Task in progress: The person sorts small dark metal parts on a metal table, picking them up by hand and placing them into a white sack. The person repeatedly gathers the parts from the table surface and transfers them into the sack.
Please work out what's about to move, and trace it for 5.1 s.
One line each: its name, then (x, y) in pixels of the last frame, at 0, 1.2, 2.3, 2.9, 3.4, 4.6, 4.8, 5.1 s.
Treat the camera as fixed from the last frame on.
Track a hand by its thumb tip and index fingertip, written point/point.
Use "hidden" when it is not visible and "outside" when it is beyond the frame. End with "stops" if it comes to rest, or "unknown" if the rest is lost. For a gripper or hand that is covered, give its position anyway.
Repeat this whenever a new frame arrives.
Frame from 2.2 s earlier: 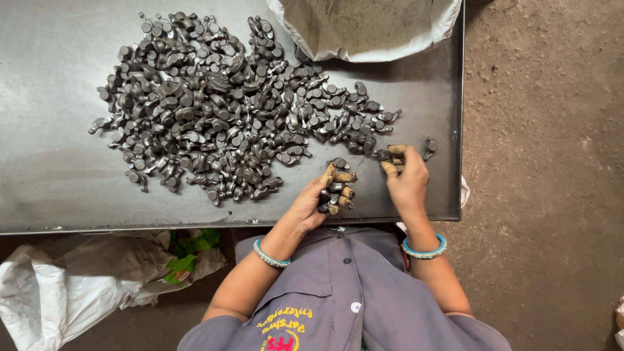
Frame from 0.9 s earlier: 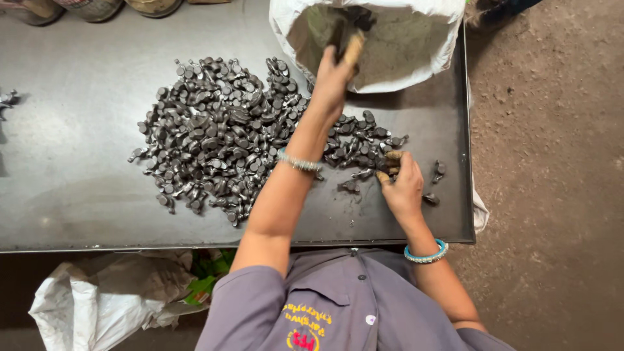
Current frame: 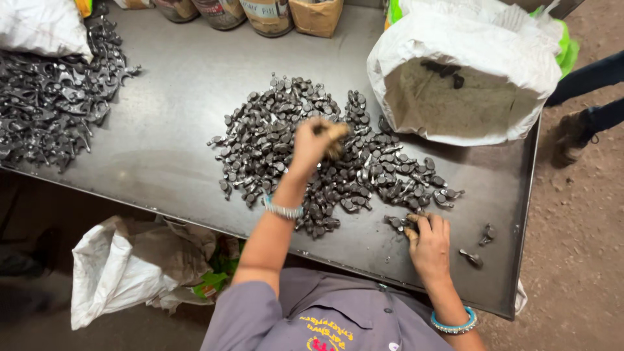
small dark metal part: (411, 223) (395, 233) hidden hidden hidden hidden hidden hidden
small dark metal part: hidden hidden hidden hidden hidden (422, 202) (433, 219) (425, 234)
left hand: (344, 127)/(340, 131) (382, 229)/(384, 228) (380, 220)/(387, 221) (392, 209)/(391, 192) (389, 213)/(390, 185) (381, 221)/(384, 210) (385, 225)/(384, 211) (392, 227)/(393, 213)
right hand: (408, 230)/(412, 215) (407, 241)/(409, 231) (417, 237)/(417, 228) (409, 219)/(415, 204) (403, 241)/(408, 231) (414, 212)/(423, 193) (423, 224)/(431, 207) (427, 242)/(437, 226)

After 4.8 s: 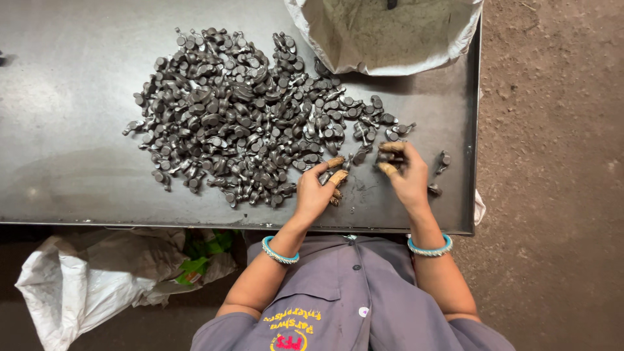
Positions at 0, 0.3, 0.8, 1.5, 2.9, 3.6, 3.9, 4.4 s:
handful of dark metal parts: (329, 179) (335, 178) (340, 189) (326, 188) (335, 186) (343, 191) (351, 190) (367, 20)
small dark metal part: (389, 157) (384, 174) (379, 176) hidden hidden hidden hidden hidden
small dark metal part: hidden hidden hidden (353, 162) (376, 162) (392, 176) (382, 171) hidden
left hand: (344, 175)/(341, 160) (351, 174)/(350, 160) (349, 178)/(357, 173) (331, 170)/(338, 165) (328, 165)/(347, 163) (338, 173)/(354, 170) (344, 171)/(359, 169) (353, 19)/(365, 19)
right hand: (380, 165)/(385, 146) (386, 182)/(393, 164) (391, 177)/(386, 171) (363, 182)/(370, 167) (372, 170)/(387, 158) (398, 179)/(390, 171) (378, 174)/(378, 165) (380, 153)/(380, 144)

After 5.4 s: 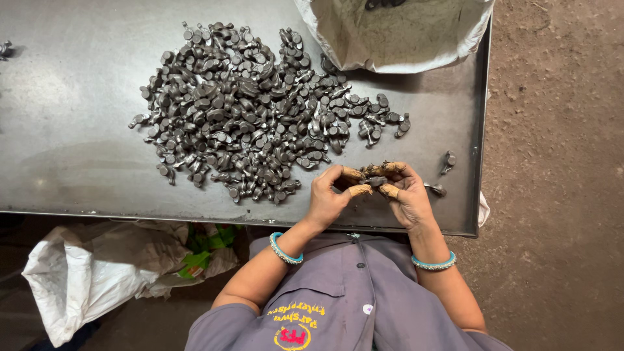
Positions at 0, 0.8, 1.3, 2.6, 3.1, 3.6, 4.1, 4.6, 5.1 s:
left hand: (365, 187)/(355, 178) (363, 146)/(358, 127) (363, 109)/(360, 85) (379, 110)/(369, 91) (340, 163)/(341, 153) (341, 178)/(352, 176) (333, 162)/(345, 171) (342, 170)/(340, 168) (264, 4)/outside
right hand: (384, 185)/(389, 167) (374, 152)/(369, 139) (359, 161)/(357, 152) (373, 151)/(374, 140) (380, 163)/(376, 153) (379, 171)/(369, 166) (370, 146)/(365, 122) (352, 177)/(348, 158) (354, 138)/(358, 125)

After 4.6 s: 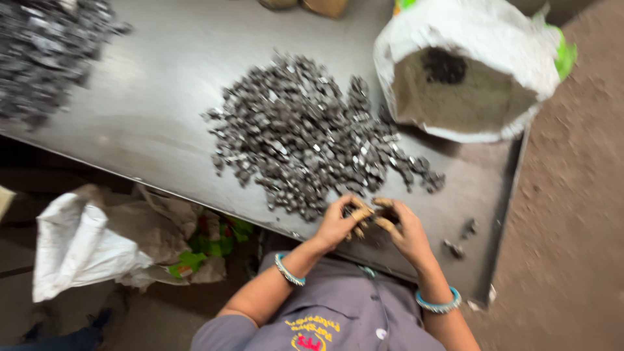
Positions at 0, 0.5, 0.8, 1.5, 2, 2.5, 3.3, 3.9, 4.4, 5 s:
small dark metal part: hidden (391, 181) (392, 183) (380, 220) (378, 227) hidden hidden hidden hidden hidden
left hand: (370, 211)/(367, 209) (349, 54)/(343, 49) (356, 78)/(356, 71) (372, 224)/(366, 220) (365, 222)/(370, 226) (340, 190)/(345, 198) (364, 202)/(365, 198) outside (262, 139)/(250, 120) (283, 197)/(264, 162)
right hand: (377, 220)/(378, 201) (387, 186)/(393, 175) (392, 188)/(392, 181) (389, 224)/(391, 211) (386, 223)/(382, 218) (363, 211)/(368, 198) (373, 219)/(381, 205) (382, 214)/(388, 201) (352, 220)/(358, 197) (302, 221)/(278, 187)

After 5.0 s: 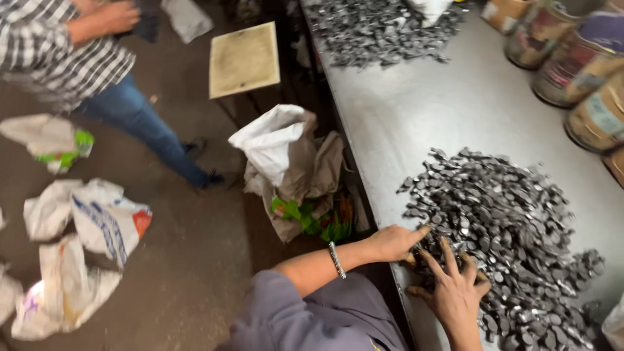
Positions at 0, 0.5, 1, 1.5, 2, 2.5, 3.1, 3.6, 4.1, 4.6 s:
pile of dark metal parts: (497, 249) (506, 249) (520, 264) (509, 257) stops
left hand: (411, 260)/(430, 224) (440, 287)/(462, 255) (490, 340)/(508, 295) outside/(472, 330) outside outside (469, 342)/outside outside outside outside
right hand: (411, 294)/(424, 252) (443, 320)/(457, 286) outside outside outside outside outside outside outside outside

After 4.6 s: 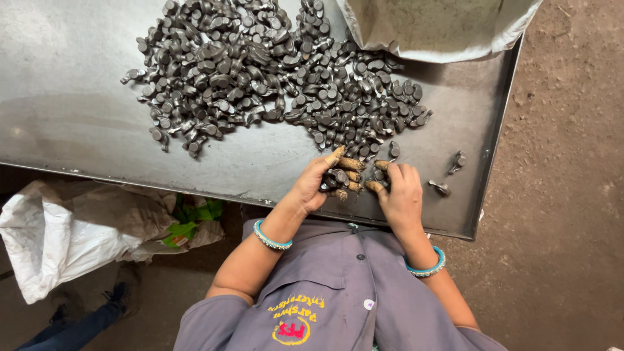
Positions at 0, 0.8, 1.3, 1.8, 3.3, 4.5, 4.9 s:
handful of dark metal parts: (336, 180) (350, 183) (351, 160) hidden hidden hidden hidden
pile of dark metal parts: (273, 76) (273, 76) (273, 76) (273, 76) (265, 57) (288, 71) (284, 63)
left hand: (336, 151)/(355, 164) (348, 154)/(365, 163) (355, 123)/(374, 135) (409, 21)/(406, 11) (244, 135)/(201, 81) (298, 153)/(254, 113) (289, 134)/(248, 93)
right hand: (373, 184)/(383, 166) (388, 168)/(378, 164) (385, 157)/(387, 144) (366, 105)/(365, 82) (271, 130)/(238, 94) (344, 159)/(336, 141) (335, 141)/(329, 124)

